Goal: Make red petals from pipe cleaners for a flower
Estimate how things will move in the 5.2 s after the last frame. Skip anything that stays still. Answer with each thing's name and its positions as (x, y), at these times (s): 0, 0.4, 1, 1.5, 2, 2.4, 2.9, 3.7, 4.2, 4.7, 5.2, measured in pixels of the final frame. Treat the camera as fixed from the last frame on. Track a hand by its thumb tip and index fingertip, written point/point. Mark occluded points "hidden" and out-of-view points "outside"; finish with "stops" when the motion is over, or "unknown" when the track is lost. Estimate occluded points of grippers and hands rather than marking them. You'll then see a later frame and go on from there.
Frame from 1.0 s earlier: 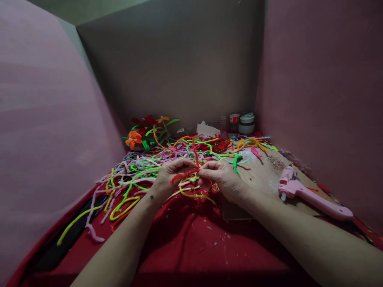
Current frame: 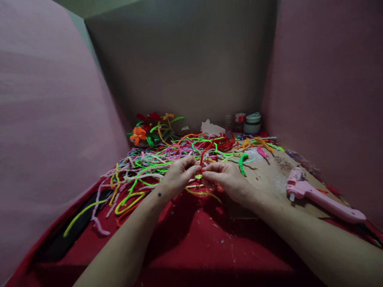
red pipe cleaner: (202, 164) (199, 159) (202, 169) (204, 177) (204, 176) (206, 183) (211, 174) (209, 169) (211, 169) (210, 162) (210, 165)
left hand: (201, 168)/(198, 173) (200, 166)/(196, 173) (203, 172)/(199, 179) (203, 171)/(200, 179) (204, 169)/(201, 177) (206, 171)/(204, 173) (212, 178)/(207, 182) (208, 174)/(206, 178) (214, 181)/(208, 186) (207, 164)/(204, 168) (213, 174)/(210, 180)
right hand: (202, 175)/(204, 179) (202, 173)/(205, 178) (206, 171)/(198, 164) (203, 180)/(204, 184) (201, 180)/(207, 181) (202, 182)/(210, 183) (207, 169)/(210, 169) (209, 171)/(207, 167) (211, 164)/(212, 165) (208, 166)/(208, 165) (209, 168)/(209, 167)

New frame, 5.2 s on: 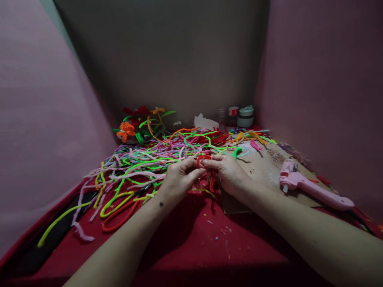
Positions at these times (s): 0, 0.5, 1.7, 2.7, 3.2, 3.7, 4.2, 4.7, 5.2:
red pipe cleaner: (203, 160) (204, 160) (206, 165) (202, 159) (196, 152) (200, 155) (198, 159) stops
left hand: (206, 169)/(203, 176) (203, 167)/(199, 164) (205, 181)/(205, 176) (201, 165)/(197, 168) (194, 160)/(191, 163) (199, 164)/(196, 168) (199, 168)/(196, 171) (197, 170)/(195, 173) (199, 171)/(199, 175)
right hand: (202, 163)/(202, 162) (199, 163)/(200, 162) (202, 158)/(205, 160) (200, 168)/(199, 164) (198, 169)/(201, 166) (202, 160)/(209, 161) (205, 166)/(204, 173) (207, 167)/(207, 171) (203, 167)/(203, 169)

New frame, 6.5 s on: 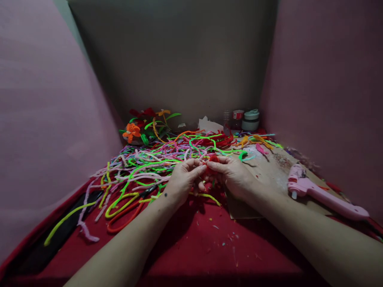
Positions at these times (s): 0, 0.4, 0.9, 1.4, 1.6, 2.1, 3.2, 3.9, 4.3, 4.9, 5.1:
red pipe cleaner: (211, 163) (208, 166) (211, 162) (211, 166) (211, 165) (204, 167) (200, 169) (200, 169) (201, 173) (202, 171) (201, 169)
left hand: (208, 165)/(206, 170) (202, 166)/(199, 171) (205, 167)/(202, 162) (212, 175)/(209, 180) (212, 174)/(207, 177) (204, 162)/(204, 161) (206, 167)/(202, 173) (206, 168)/(203, 173) (202, 171)/(199, 178) (202, 165)/(201, 170) (202, 161)/(201, 171)
right hand: (207, 163)/(206, 164) (205, 165)/(206, 165) (205, 166)/(205, 166) (207, 163)/(212, 167) (208, 162)/(210, 165) (200, 172)/(206, 180) (202, 178)/(201, 183) (200, 180)/(199, 183) (199, 180)/(198, 183) (200, 181)/(203, 185) (199, 179)/(204, 185)

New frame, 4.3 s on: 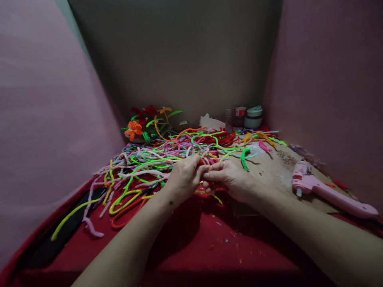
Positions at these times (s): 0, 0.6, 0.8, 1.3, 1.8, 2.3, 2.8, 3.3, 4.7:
red pipe cleaner: (203, 170) (204, 168) (204, 166) (209, 159) (215, 151) (213, 156) (211, 155) (209, 159) (205, 165)
left hand: (205, 168)/(202, 174) (204, 162)/(204, 167) (205, 158)/(204, 168) (209, 171)/(208, 179) (194, 149)/(196, 157) (217, 167)/(215, 175) (210, 161)/(207, 166) (206, 162)/(205, 163) (203, 173)/(208, 173)
right hand: (202, 176)/(201, 180) (203, 178)/(206, 182) (202, 176)/(207, 182) (207, 166)/(212, 172) (210, 157)/(209, 157) (210, 162)/(214, 165) (208, 162)/(210, 166) (207, 166)/(209, 171) (209, 172)/(210, 176)

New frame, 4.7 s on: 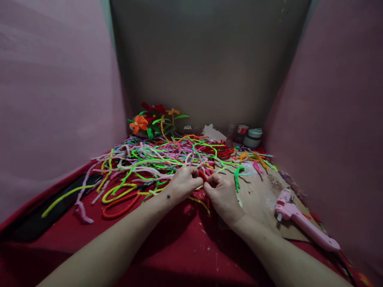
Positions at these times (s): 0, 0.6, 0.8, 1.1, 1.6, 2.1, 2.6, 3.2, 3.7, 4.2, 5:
red pipe cleaner: (203, 175) (203, 173) (203, 173) (204, 175) (203, 182) (202, 183) (211, 169) (215, 166) (213, 168) (216, 170) (213, 175)
left hand: (199, 182)/(204, 183) (201, 180)/(203, 182) (202, 179)/(203, 178) (203, 180)/(206, 180) (207, 177)/(208, 180) (206, 173)/(205, 179) (204, 170)/(204, 174) (206, 167)/(205, 169) (209, 180)/(209, 174) (208, 179)/(211, 182) (205, 182)/(204, 185)
right hand: (205, 182)/(205, 187) (203, 181)/(206, 184) (203, 180)/(203, 180) (202, 181)/(203, 185) (201, 185)/(206, 190) (200, 186)/(205, 191) (207, 175)/(209, 180) (211, 170)/(211, 171) (208, 174)/(207, 175) (210, 175)/(217, 181) (211, 177)/(213, 184)

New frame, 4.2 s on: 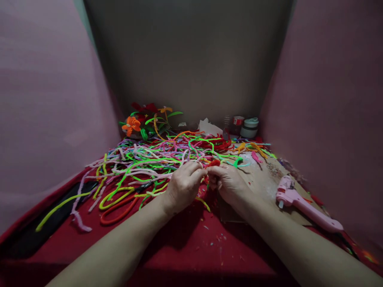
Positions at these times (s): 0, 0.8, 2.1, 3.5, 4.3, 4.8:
left hand: (205, 174)/(209, 177) (203, 177)/(203, 181) (204, 176)/(204, 179) (212, 175)/(208, 180) (213, 177)/(207, 188) (210, 175)/(207, 183)
right hand: (207, 170)/(215, 175) (208, 172)/(211, 179) (208, 165)/(213, 171) (207, 166)/(208, 165) (209, 164)/(209, 173) (211, 160)/(212, 173)

